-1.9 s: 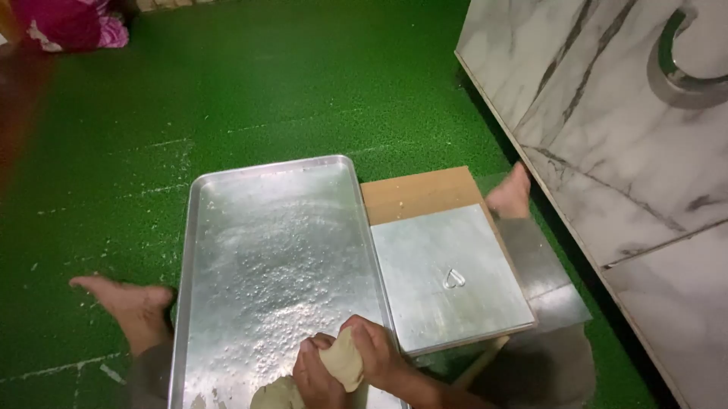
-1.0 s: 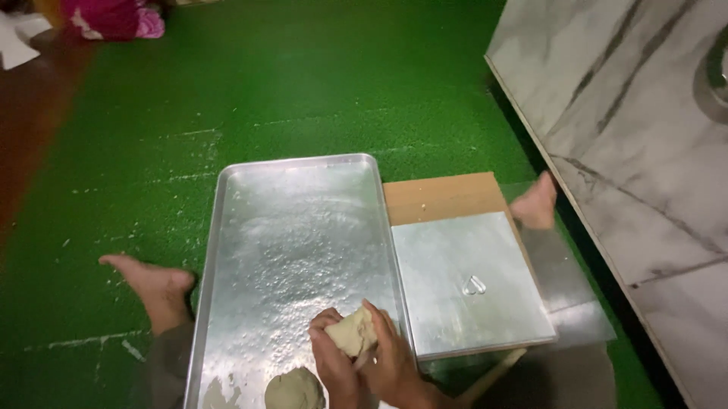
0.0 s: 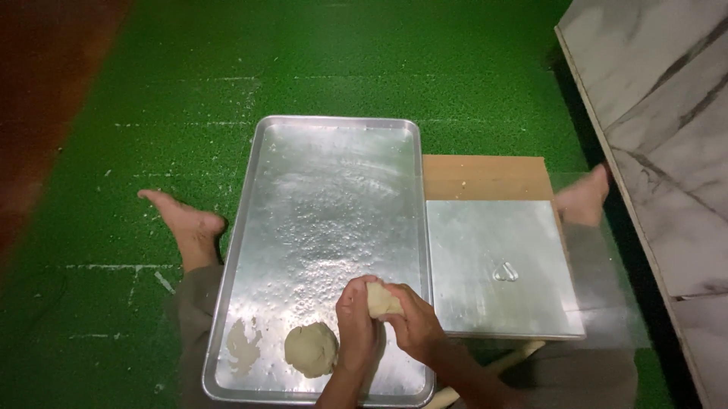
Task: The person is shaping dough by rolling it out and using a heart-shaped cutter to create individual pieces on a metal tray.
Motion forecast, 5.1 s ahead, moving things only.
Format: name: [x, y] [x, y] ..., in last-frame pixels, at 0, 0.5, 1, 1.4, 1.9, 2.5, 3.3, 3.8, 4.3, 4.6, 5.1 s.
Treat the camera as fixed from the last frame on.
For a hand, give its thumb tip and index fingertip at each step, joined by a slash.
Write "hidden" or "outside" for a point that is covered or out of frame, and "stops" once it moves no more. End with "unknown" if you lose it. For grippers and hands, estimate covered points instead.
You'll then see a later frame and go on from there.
left hand: [363, 286]/[377, 282] [356, 288]/[362, 264] [350, 279]/[375, 291] [368, 298]/[368, 261] [352, 278]/[351, 257] [367, 317]/[368, 287] [360, 293]/[373, 278] [349, 283]/[371, 273] [337, 272]/[359, 286] [355, 295]/[372, 278] [367, 292]/[366, 281]
right hand: [387, 315]/[383, 289] [373, 315]/[411, 271] [395, 291]/[395, 281] [381, 313]/[385, 270] [397, 304]/[388, 269] [389, 299]/[383, 299] [396, 311]/[383, 290] [388, 310]/[385, 282] [393, 287]/[376, 286] [387, 313]/[384, 293] [387, 328]/[384, 287]

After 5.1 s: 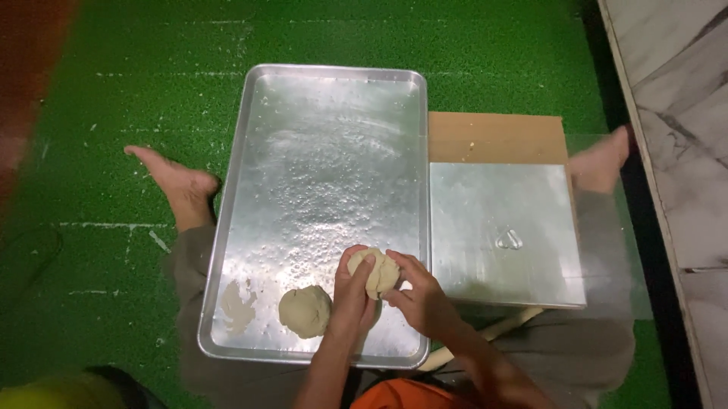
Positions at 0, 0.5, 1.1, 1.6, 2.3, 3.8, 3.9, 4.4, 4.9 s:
medium lump of dough: [375, 273] [382, 281] [387, 279] [388, 282] [386, 287] [370, 296] stops
small piece of dough: hidden hidden hidden hidden [424, 295] [438, 278] [429, 289] stops
left hand: [369, 261]/[368, 249] [385, 290]/[386, 263] [387, 277]/[388, 257] [393, 302]/[396, 274] [394, 304]/[391, 278] [437, 299]/[424, 259] [420, 276]/[441, 269] [390, 271]/[412, 239] [407, 299]/[438, 263]
right hand: [388, 297]/[386, 256] [407, 291]/[398, 279] [401, 306]/[401, 281] [414, 297]/[416, 286] [416, 305]/[419, 293] [454, 293]/[452, 286] [435, 306]/[435, 296] [396, 379]/[379, 330] [432, 323]/[442, 258]

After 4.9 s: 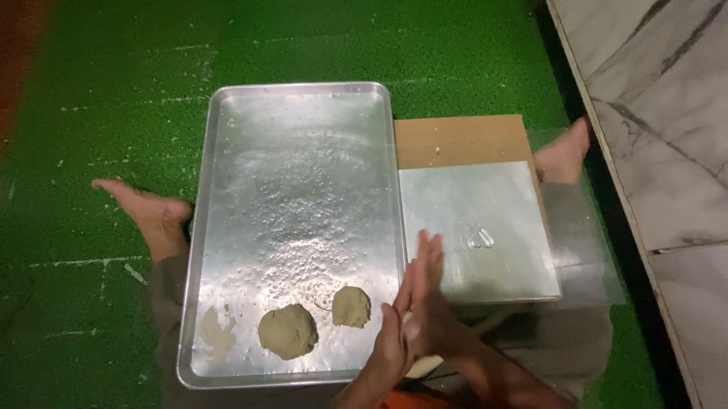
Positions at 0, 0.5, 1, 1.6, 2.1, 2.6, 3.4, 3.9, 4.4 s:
small piece of dough: [412, 294] [413, 294] [436, 277] [435, 273] [438, 271] [439, 268] [443, 265] [438, 272] [432, 268]
wooden rolling pin: [472, 332] [472, 332] [472, 332] [472, 332] [472, 332] [470, 356] [499, 354] [506, 392] [535, 317]
heart-shaped metal cutter: [480, 239] [483, 240] [497, 231] stops
left hand: [386, 305]/[416, 267] [406, 276]/[425, 282] [436, 271]/[443, 283] [429, 272]/[432, 268] [433, 271]/[438, 264] [436, 284]/[441, 271] [439, 270]/[443, 265] [436, 287]/[444, 260] [400, 286]/[401, 269]
right hand: [409, 327]/[415, 262] [482, 255]/[481, 241] [443, 297]/[442, 270] [444, 274]/[443, 261] [456, 343]/[438, 335] [444, 348]/[443, 345] [450, 359]/[441, 347] [440, 389]/[429, 376] [453, 298]/[450, 275]

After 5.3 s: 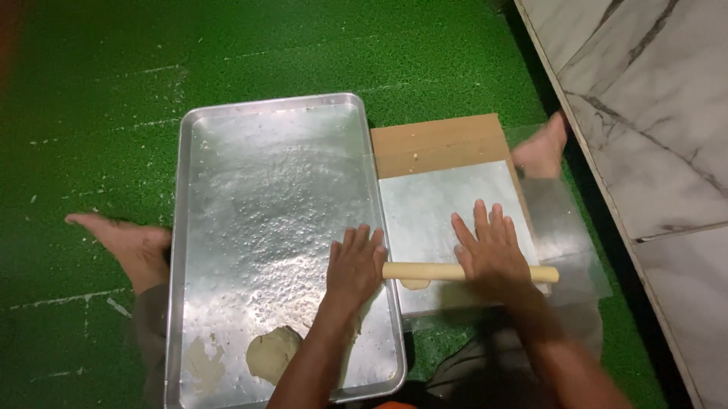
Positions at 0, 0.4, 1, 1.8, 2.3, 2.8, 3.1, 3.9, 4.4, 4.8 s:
wooden rolling pin: [453, 272] [451, 277] [452, 301] [448, 267] [453, 295] [447, 273] [444, 266] [444, 277] [440, 271] [447, 296]
left hand: [379, 247]/[377, 233] [385, 261]/[375, 242] [393, 310]/[376, 279] [383, 247]/[373, 231] [391, 295]/[377, 262] [383, 262]/[373, 237] [382, 258]/[377, 240] [386, 264]/[375, 238] [385, 246]/[371, 226] [393, 287]/[376, 257]
right hand: [460, 247]/[458, 222] [453, 256]/[456, 225] [458, 289]/[466, 256] [450, 237]/[453, 208] [459, 283]/[463, 248] [443, 238]/[447, 205] [438, 225]/[445, 194] [446, 247]/[452, 218] [440, 241]/[450, 210] [450, 275]/[458, 246]

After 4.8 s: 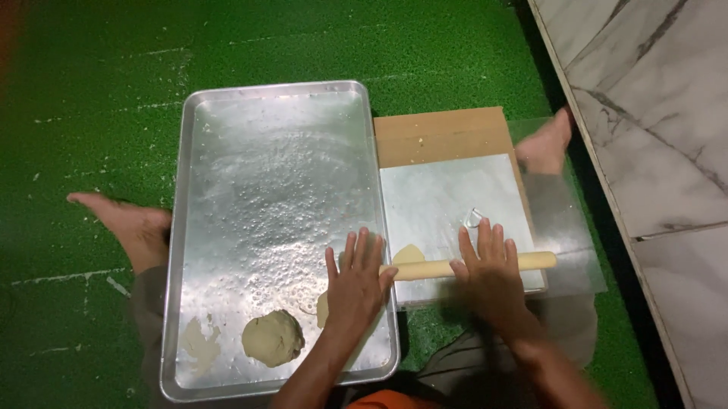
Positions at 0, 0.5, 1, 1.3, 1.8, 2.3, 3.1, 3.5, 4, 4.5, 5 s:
wooden rolling pin: [449, 268] [445, 245] [455, 269] [449, 264] [458, 277] [449, 253] [448, 249] [452, 277] [446, 248] [453, 280] [446, 259]
left hand: [396, 267]/[379, 239] [383, 216]/[375, 197] [392, 263]/[382, 239] [389, 248]/[379, 222] [386, 274]/[374, 246] [378, 227]/[373, 211] [382, 218]/[374, 201] [396, 278]/[382, 249] [385, 218]/[373, 199] [401, 290]/[383, 259] [389, 237]/[380, 214]
right hand: [452, 258]/[461, 230] [446, 213]/[453, 184] [451, 260]/[461, 229] [450, 246]/[457, 218] [459, 288]/[467, 252] [464, 234]/[472, 203] [465, 228]/[471, 198] [471, 295]/[484, 253] [462, 228]/[471, 196] [474, 315]/[488, 266] [464, 259]/[477, 222]

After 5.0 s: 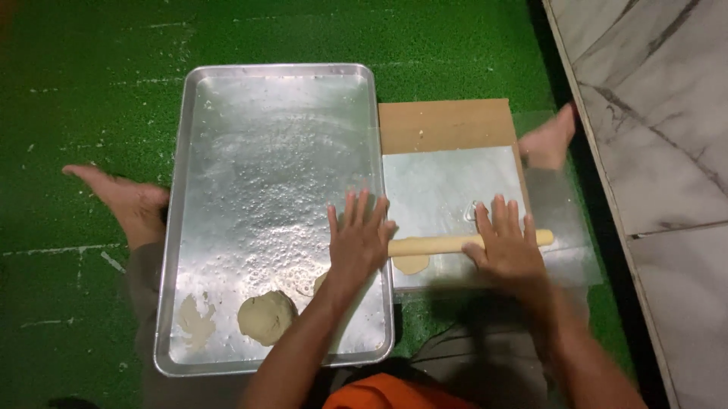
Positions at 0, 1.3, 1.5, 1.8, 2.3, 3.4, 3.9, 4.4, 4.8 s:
wooden rolling pin: [448, 244] [452, 239] [455, 247] [457, 260] [454, 245] [432, 313] [416, 313] [421, 311] [421, 310]
left hand: [393, 220]/[384, 198] [393, 203]/[383, 181] [400, 236]/[388, 210] [402, 269]/[389, 237] [397, 224]/[386, 199] [376, 329]/[377, 309] [376, 331]/[380, 308] [383, 326]/[389, 305] [395, 326]/[391, 298]
right hand: [466, 246]/[480, 209] [462, 243]/[478, 208] [463, 272]/[477, 227] [468, 305]/[486, 255] [458, 268]/[477, 220] [468, 309]/[464, 290] [423, 243]/[413, 233] [421, 243]/[416, 233] [422, 251]/[422, 252]

